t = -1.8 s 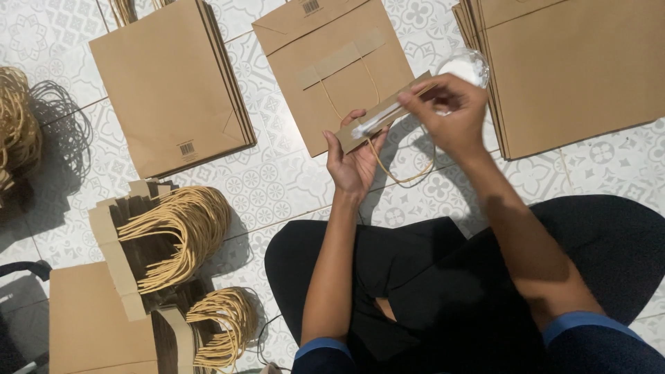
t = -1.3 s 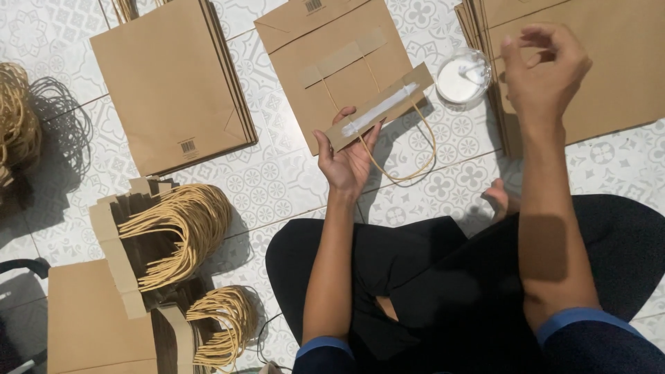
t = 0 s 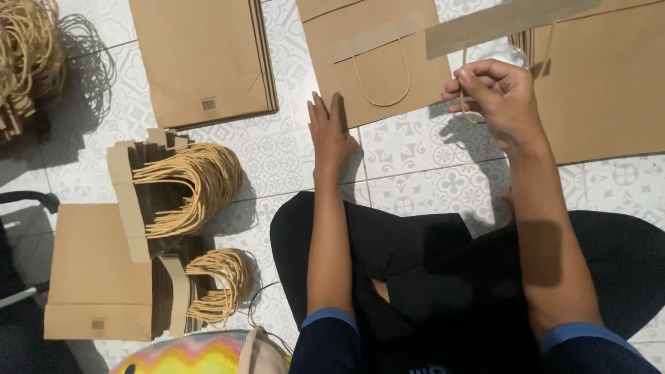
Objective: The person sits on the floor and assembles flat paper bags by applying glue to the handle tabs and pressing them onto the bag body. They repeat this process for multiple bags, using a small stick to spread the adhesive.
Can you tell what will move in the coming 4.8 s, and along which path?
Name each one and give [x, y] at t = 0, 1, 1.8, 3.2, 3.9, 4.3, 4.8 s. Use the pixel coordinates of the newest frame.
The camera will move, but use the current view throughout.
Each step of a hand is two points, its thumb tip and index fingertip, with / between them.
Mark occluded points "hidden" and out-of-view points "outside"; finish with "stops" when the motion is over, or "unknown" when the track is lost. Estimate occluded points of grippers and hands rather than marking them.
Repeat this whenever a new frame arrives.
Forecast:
twisted paper handle with cardboard tab: [504, 54] [475, 83] [494, 69] [409, 121] [404, 124] [392, 130] [395, 134]
flat brown paper bag: [372, 37] [383, 25] [374, 49] [357, 47] [366, 47] [362, 49] [362, 52]
left hand: [346, 144]/[338, 94] [388, 99]/[385, 77] [366, 112]/[370, 87] [378, 102]/[371, 87] [378, 114]/[376, 86] [370, 115]/[369, 86] [370, 114]/[368, 88]
right hand: [462, 77]/[458, 75] [439, 107]/[435, 108] [466, 95]/[466, 93] [389, 144]/[389, 150] [382, 144]/[387, 145] [415, 124]/[417, 130] [427, 128]/[430, 132]

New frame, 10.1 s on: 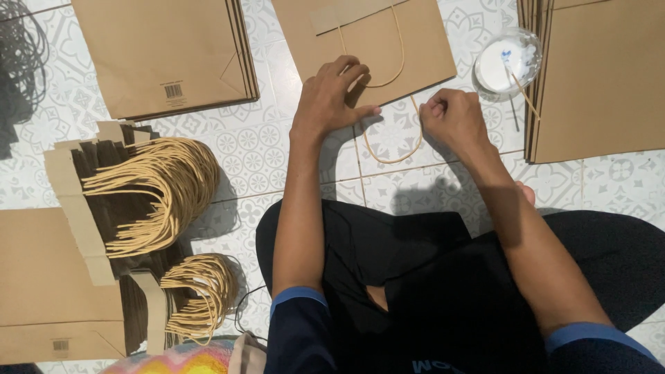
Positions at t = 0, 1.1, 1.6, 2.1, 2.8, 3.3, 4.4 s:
twisted paper handle with cardboard tab: [389, 121] [421, 244] stops
left hand: [383, 117]/[365, 75] [337, 100]/[331, 66] [338, 116]/[340, 86] [343, 130]/[349, 106] [332, 127]/[342, 95] [326, 127]/[340, 95] [342, 133]/[338, 103]
right hand: [430, 108]/[431, 114] [344, 128]/[342, 90] [380, 146]/[403, 98] [373, 168]/[382, 134] [334, 187]/[336, 153] [331, 156]/[334, 126] [365, 146]/[372, 126]

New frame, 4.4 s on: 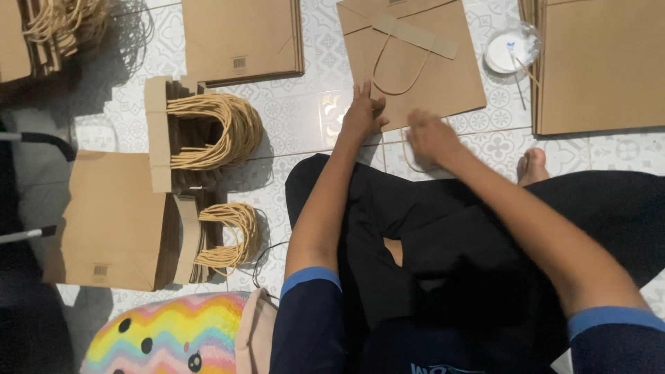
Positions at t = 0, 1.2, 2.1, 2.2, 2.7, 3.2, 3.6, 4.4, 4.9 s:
left hand: [385, 122]/[384, 99] [427, 139]/[445, 112] [427, 132]/[445, 109] [425, 132]/[444, 108] [425, 136]/[445, 110] [396, 135]/[405, 118] [389, 131]/[402, 115] [381, 129]/[396, 112] [385, 125]/[392, 108]
right hand: [404, 131]/[410, 120] [459, 133]/[451, 109] [460, 132]/[450, 103] [459, 138]/[450, 111] [467, 134]/[467, 118] [468, 122]/[469, 99] [447, 125]/[446, 101] [409, 132]/[397, 109] [449, 116]/[449, 109]

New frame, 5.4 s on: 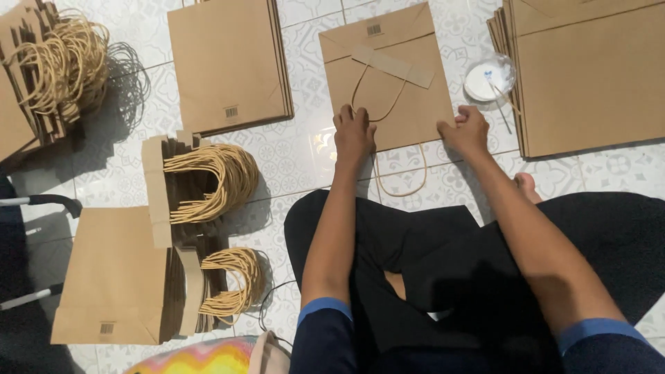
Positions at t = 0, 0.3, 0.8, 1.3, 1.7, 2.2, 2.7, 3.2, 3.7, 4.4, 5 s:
twisted paper handle with cardboard tab: [384, 81] [384, 83] [355, 45] [302, 45] [327, 42] [392, 66] [338, 89] stops
flat brown paper bag: [388, 81] [391, 77] [465, 42] [392, 69] [392, 69] [392, 69] [392, 69] [395, 66] [396, 68] [396, 76] [396, 74]
left hand: [376, 127]/[366, 119] [375, 125]/[361, 123] [348, 101]/[340, 105] [317, 95]/[305, 100] [334, 95]/[321, 104] [392, 114]/[378, 118] [361, 153]/[351, 109] [360, 130]/[353, 108] [359, 120]/[356, 119] [358, 120]/[357, 119] [362, 126]/[359, 122]
right hand: [440, 126]/[461, 110] [446, 106]/[451, 100] [506, 48]/[507, 33] [404, 132]/[406, 118] [414, 135]/[402, 122] [445, 91]/[444, 79] [430, 136]/[434, 107] [439, 111]/[442, 106] [442, 111]/[444, 103] [446, 113]/[450, 99] [434, 130]/[434, 109]

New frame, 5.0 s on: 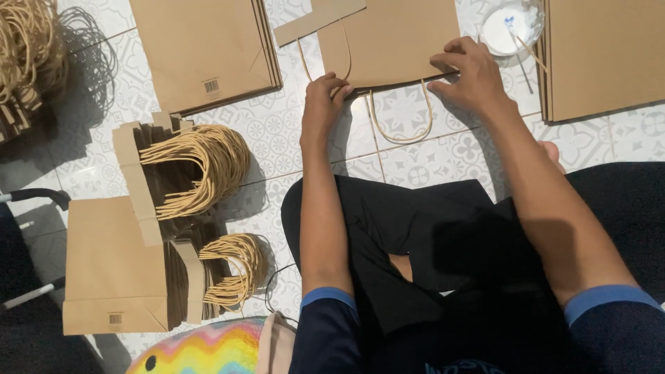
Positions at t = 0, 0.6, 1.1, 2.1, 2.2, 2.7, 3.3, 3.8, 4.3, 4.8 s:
thin glue brush stick: [526, 48] [526, 48] [526, 48] [526, 48] [526, 48] [526, 48] [526, 48] [518, 45] [512, 43] [527, 27]
twisted paper handle with cardboard tab: [399, 104] [399, 104] [399, 104] [399, 104] [399, 104] [404, 114] [400, 90] [404, 114] stops
twisted paper handle with cardboard tab: [323, 39] [323, 39] [323, 39] [323, 39] [323, 39] [323, 39] [323, 39] [323, 39] [325, 55] [359, 77]
flat brown paper bag: [387, 25] [376, 20] [376, 20] [376, 20] [376, 20] [376, 20] [374, 15] [378, 25] stops
left hand: [351, 92]/[348, 87] [353, 95]/[357, 96] [361, 108]/[360, 80] [367, 112]/[375, 98] [368, 102]/[371, 94] [373, 101]/[367, 97] [365, 88]/[371, 79] [373, 107]/[370, 110] [317, 92]/[295, 65] [327, 86]/[329, 63]
right hand: [434, 89]/[434, 64] [390, 105]/[379, 83] [375, 101]/[357, 77] [456, 99]/[456, 91] [443, 100]/[444, 95] [433, 98]/[436, 96] [438, 59]/[435, 77] [471, 37]/[469, 54] [512, 77]/[528, 49] [534, 34]/[538, 23]

